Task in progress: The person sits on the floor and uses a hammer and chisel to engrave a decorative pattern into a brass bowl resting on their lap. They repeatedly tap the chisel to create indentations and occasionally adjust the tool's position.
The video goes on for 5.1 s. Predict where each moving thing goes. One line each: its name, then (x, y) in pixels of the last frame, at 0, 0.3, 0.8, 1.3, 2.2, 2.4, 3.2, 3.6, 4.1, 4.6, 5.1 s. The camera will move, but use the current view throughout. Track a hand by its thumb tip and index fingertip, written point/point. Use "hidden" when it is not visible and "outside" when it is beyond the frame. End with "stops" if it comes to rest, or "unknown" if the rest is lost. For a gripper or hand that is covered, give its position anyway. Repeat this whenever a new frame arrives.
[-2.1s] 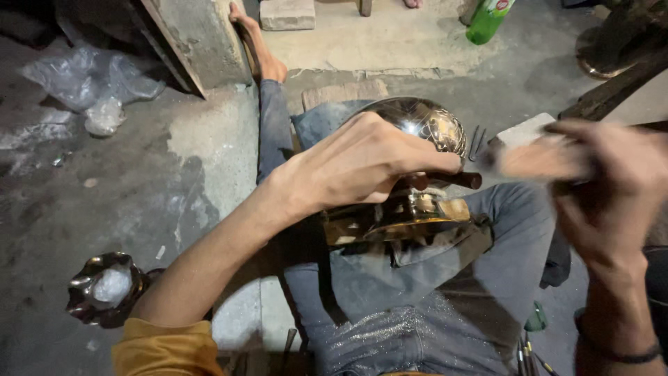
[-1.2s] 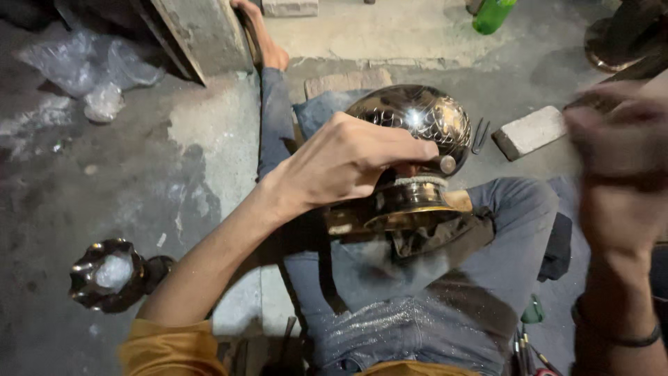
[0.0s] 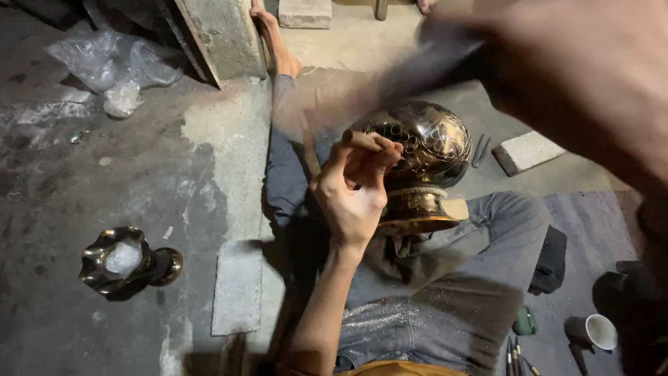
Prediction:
metal engraving chisel: (369, 143) (380, 140) (449, 142) (450, 145) (396, 136) (383, 142) (368, 163) (369, 161) (370, 165) (357, 154) (365, 150)
flat wooden mallet stick: (381, 84) (333, 91) (553, 68) (599, 90) (421, 90) (271, 71) (292, 151) (286, 124) (318, 150) (335, 92) (280, 107)
left hand: (387, 149)/(380, 148) (392, 147)/(393, 146) (412, 154)/(462, 126) (417, 152)/(456, 142) (385, 150)/(395, 138) (389, 149)/(392, 144) (389, 162)/(381, 159) (390, 162)/(381, 160) (391, 166)/(383, 163) (383, 155)/(371, 156) (389, 153)/(378, 154)
right hand: (477, 53)/(451, 41) (459, 64)/(422, 43) (586, 103)/(593, 73) (525, 112)/(530, 99) (500, 102)/(490, 81) (492, 102)/(480, 78) (440, 119)/(409, 97) (437, 111)/(404, 85) (425, 99)/(397, 74) (468, 97)/(457, 66) (423, 92)/(405, 70)

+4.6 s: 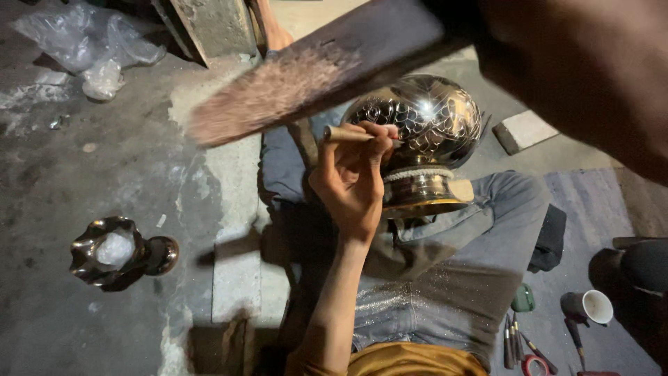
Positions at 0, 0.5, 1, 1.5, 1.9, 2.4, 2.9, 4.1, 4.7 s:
metal engraving chisel: (358, 136) (366, 131) (432, 110) (461, 125) (460, 130) (424, 116) (381, 121) (360, 148) (349, 140)
flat wooden mallet stick: (334, 68) (274, 86) (493, 34) (616, 75) (613, 99) (484, 81) (387, 38) (325, 121) (310, 80)
left hand: (385, 137)/(372, 138) (391, 135)/(379, 136) (417, 114)/(439, 103) (421, 129)/(475, 115) (412, 131)/(463, 120) (399, 133)/(427, 106) (385, 130)/(389, 116) (382, 149)/(372, 149) (370, 141)/(359, 141)
right hand: (479, 72)/(467, 37) (429, 67)/(410, 42) (527, 78)/(528, 52) (544, 92)/(551, 68) (547, 100)/(554, 79) (540, 103)/(543, 65) (537, 79)/(534, 52) (398, 75)/(371, 52) (422, 70)/(403, 41)

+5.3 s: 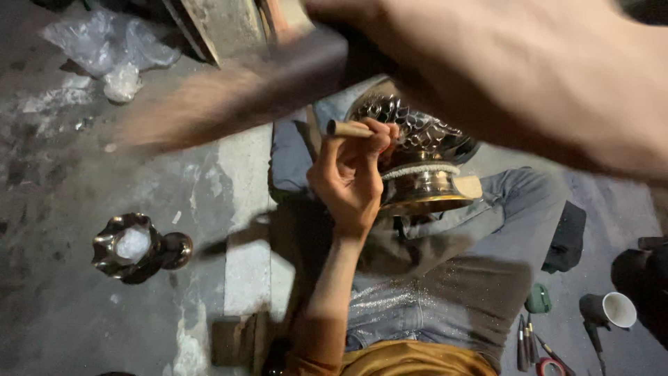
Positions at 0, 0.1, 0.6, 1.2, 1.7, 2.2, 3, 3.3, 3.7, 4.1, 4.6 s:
metal engraving chisel: (358, 132) (366, 128) (434, 119) (431, 127) (420, 119) (372, 123) (334, 142) (324, 147) (303, 119) (418, 127) (432, 128)
flat wooden mallet stick: (261, 94) (343, 101) (567, 79) (536, 108) (613, 60) (379, 74) (143, 169) (263, 135) (560, 59) (605, 177) (623, 61)
left hand: (384, 136)/(376, 134) (379, 130)/(374, 127) (400, 133)/(437, 107) (380, 143)/(441, 117) (401, 136)/(421, 107) (375, 132)/(383, 125) (353, 157)/(341, 141) (350, 153)/(344, 149) (327, 129)/(313, 120) (423, 143)/(428, 115) (428, 140)/(433, 115)
right hand: (422, 74)/(410, 44) (450, 76)/(445, 46) (530, 119)/(547, 108) (549, 114)/(561, 106) (549, 79)/(556, 73) (457, 60)/(445, 33) (254, 85)/(224, 60) (316, 103)/(278, 78) (516, 110)/(541, 43) (577, 178)/(647, 164) (568, 154)/(602, 103)

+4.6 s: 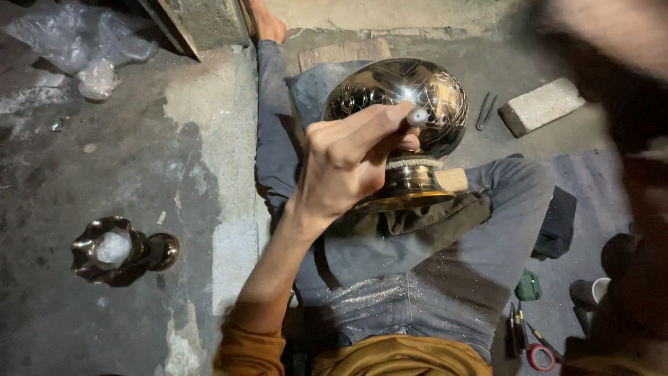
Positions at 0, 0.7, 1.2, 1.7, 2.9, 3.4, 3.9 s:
metal engraving chisel: (413, 119) (449, 136) (462, 161) (424, 105) (423, 120) (369, 131) (418, 117)
flat wooden mallet stick: (611, 42) (545, 117) (615, 181) (596, 171) (627, 48) (433, 48) (612, 161)
left hand: (411, 132)/(414, 105) (413, 133)/(447, 126) (410, 138)/(472, 141) (412, 119)/(440, 98) (403, 138)/(420, 113) (372, 133)/(378, 120) (406, 128)/(424, 105)
right hand: (555, 141)/(589, 87) (574, 123)/(582, 74) (538, 168)/(581, 143) (524, 177)/(572, 155) (573, 94)/(573, 74) (546, 97)/(555, 66) (547, 175)/(586, 148)

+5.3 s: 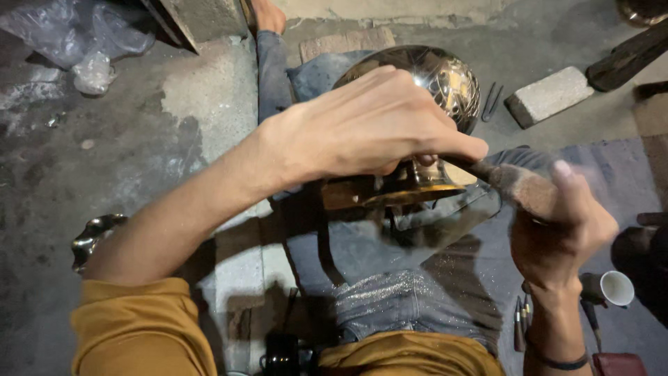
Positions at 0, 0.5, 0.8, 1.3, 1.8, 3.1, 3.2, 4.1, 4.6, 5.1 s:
metal engraving chisel: (464, 164) (458, 153) (448, 159) (447, 159) (438, 143) (483, 217) (481, 184) (474, 78) (475, 84) (486, 70)
flat wooden mallet stick: (527, 190) (588, 206) (504, 187) (578, 190) (515, 169) (457, 262) stops
engraved brass footed bowl: (417, 115) (417, 115) (417, 115) (417, 115) (417, 115) (417, 115) (417, 115) (396, 112) stops
left hand: (422, 124)/(494, 143) (421, 124)/(475, 136) (408, 125)/(462, 139) (401, 131)/(451, 140) (392, 130)/(442, 126) (447, 213)/(468, 165) (455, 201)/(456, 160) (421, 178)/(436, 177) (420, 180)/(435, 178) (426, 173)/(436, 176)
right hand: (529, 193)/(597, 197) (509, 183)/(518, 186) (510, 182)/(529, 184) (515, 160)/(529, 152) (529, 156)/(537, 148) (464, 220)/(463, 189) (481, 180)/(475, 161) (445, 111)/(470, 56) (438, 114)/(461, 63) (441, 109)/(444, 76)

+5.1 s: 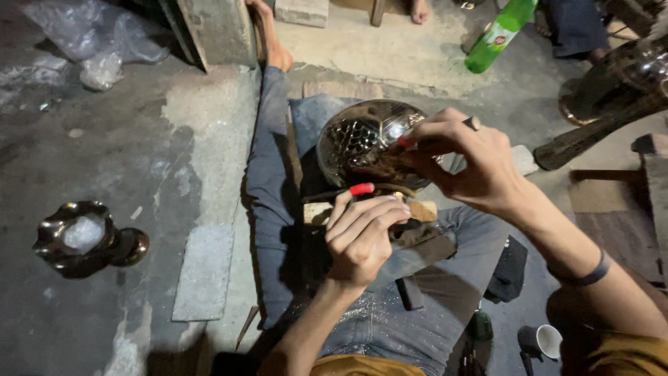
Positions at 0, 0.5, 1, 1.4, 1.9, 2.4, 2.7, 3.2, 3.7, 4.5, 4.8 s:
metal engraving chisel: (449, 134) (448, 133) (447, 129) (445, 127) (446, 127) (443, 142) (446, 138) (419, 172) (419, 96) (450, 165) (453, 173)
flat wooden mallet stick: (409, 291) (409, 291) (409, 291) (409, 291) (409, 291) (409, 291) (409, 291) (409, 291) (409, 291) (494, 255) (497, 248)
left hand: (394, 209)/(402, 212) (401, 210)/(408, 212) (404, 210)/(409, 210) (399, 208)/(408, 209) (399, 207)/(406, 210) (391, 206)/(400, 208) (388, 207)/(396, 206) (396, 175)/(420, 137) (417, 130)/(435, 103) (422, 179)/(463, 157) (418, 170)/(466, 166)
right hand: (412, 158)/(416, 132) (414, 160)/(411, 140) (419, 162)/(413, 146) (422, 164)/(414, 146) (428, 163)/(419, 146) (411, 161)/(413, 149) (410, 155)/(410, 143) (411, 177)/(435, 158) (433, 269)/(442, 258) (448, 271)/(467, 269) (450, 275)/(483, 263)

